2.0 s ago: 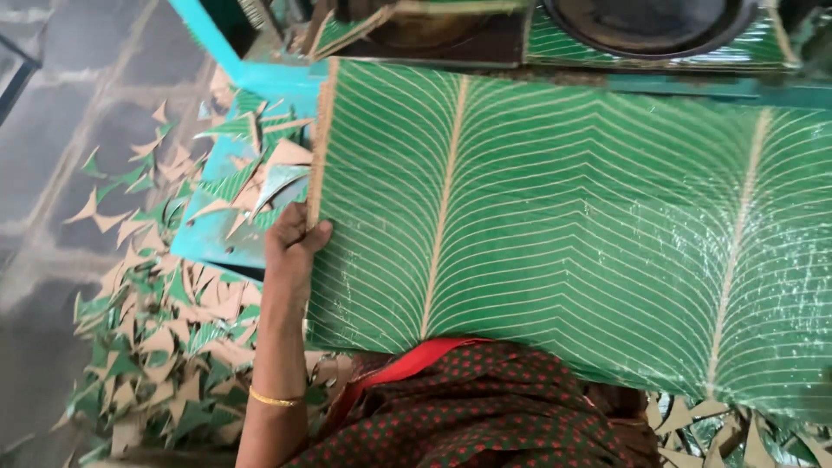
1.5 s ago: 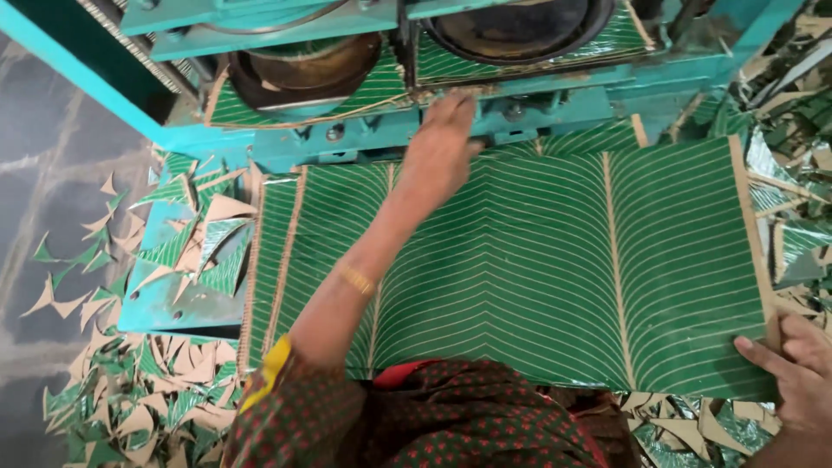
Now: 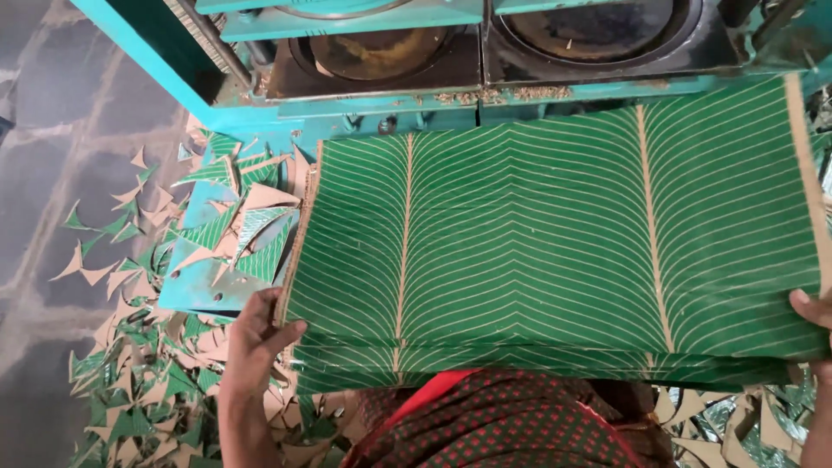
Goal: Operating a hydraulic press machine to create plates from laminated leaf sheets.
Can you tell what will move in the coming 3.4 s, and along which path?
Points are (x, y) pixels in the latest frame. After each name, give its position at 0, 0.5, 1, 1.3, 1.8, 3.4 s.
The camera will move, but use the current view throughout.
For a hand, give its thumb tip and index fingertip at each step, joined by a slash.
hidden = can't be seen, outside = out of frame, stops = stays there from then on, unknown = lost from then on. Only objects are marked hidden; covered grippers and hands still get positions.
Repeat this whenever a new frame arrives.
green leaf-print laminated sheet: (533, 234) (522, 207) (516, 96) (509, 60) (502, 60) (509, 62)
left hand: (304, 327)/(291, 295) (303, 307)/(295, 289) (260, 153)/(258, 142) (277, 109)/(270, 95) (278, 97)/(278, 88) (370, 281)/(348, 249)
right hand: (794, 302)/(787, 297) (786, 290)/(801, 281) (797, 118)/(809, 111) (789, 70)/(805, 61) (757, 65)/(765, 66) (773, 271)/(816, 263)

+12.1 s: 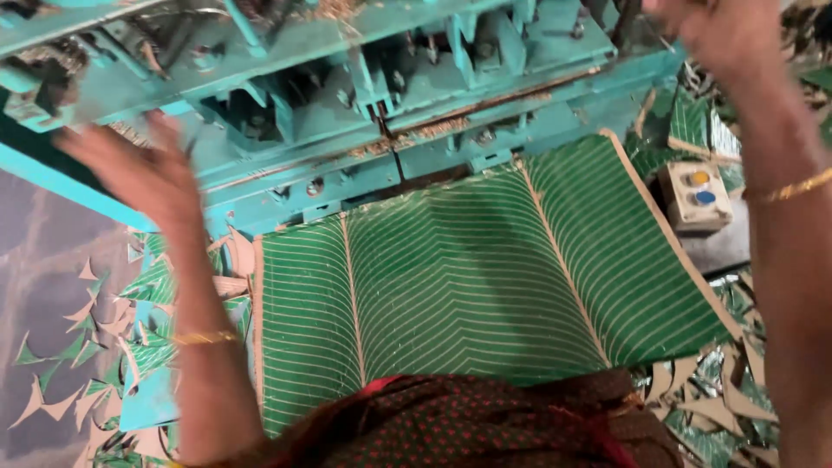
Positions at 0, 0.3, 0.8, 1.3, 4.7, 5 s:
green leaf-print laminated sheet: (462, 286) (462, 286) (462, 286) (462, 286) (462, 288) (474, 301)
left hand: (164, 117)/(98, 121) (399, 241)/(368, 207) (407, 243)/(362, 223) (397, 240)/(360, 227) (370, 211)/(344, 181) (435, 127)/(430, 97)

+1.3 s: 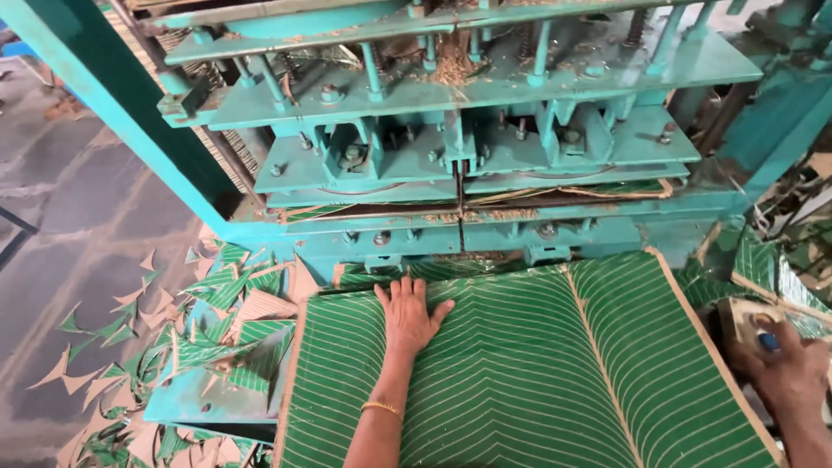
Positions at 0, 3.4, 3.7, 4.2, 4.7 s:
green leaf-print laminated sheet: (494, 371) (511, 364) (522, 379) (509, 331) (496, 280)
green sheet offcut with round cutout: hidden (534, 188) (536, 186) (227, 233) hidden
green sheet trimming strip: hidden (334, 189) (334, 189) (288, 193) hidden
left hand: (452, 301)/(419, 281) (437, 268)/(422, 236) (511, 207)/(513, 181) (191, 256)/(165, 245) (284, 383)/(278, 358)
right hand: (735, 350)/(766, 333) outside/(796, 450) outside unknown

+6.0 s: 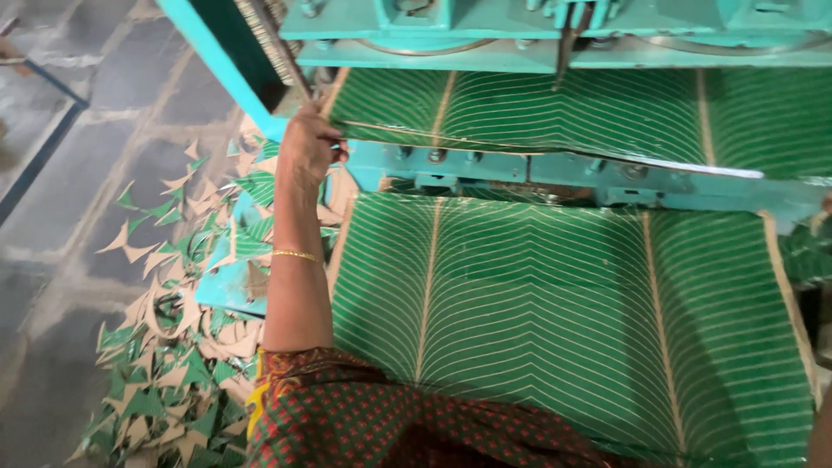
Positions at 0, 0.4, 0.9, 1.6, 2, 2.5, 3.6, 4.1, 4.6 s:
green leaf-print laminated sheet: (566, 117) (577, 125) (574, 112) (565, 114) (561, 111) (584, 125) (584, 125) hidden hidden
left hand: (331, 126)/(332, 110) (351, 140)/(345, 107) (331, 104)/(334, 117) (343, 122)/(338, 114) (339, 123)/(337, 114) (332, 182)/(315, 165) (422, 302)/(398, 264) (430, 296)/(393, 253) (446, 301)/(414, 253)

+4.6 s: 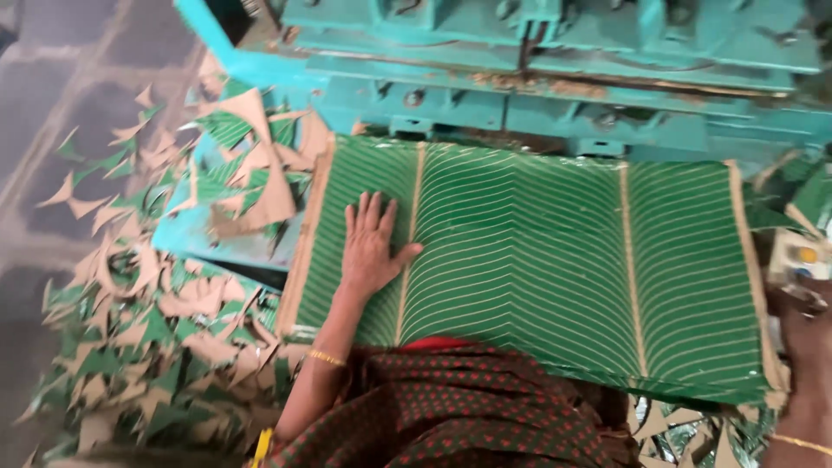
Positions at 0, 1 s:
left hand: (421, 248)/(391, 200) (352, 268)/(335, 236)
right hand: (773, 297)/(805, 297) (791, 316)/(827, 300)

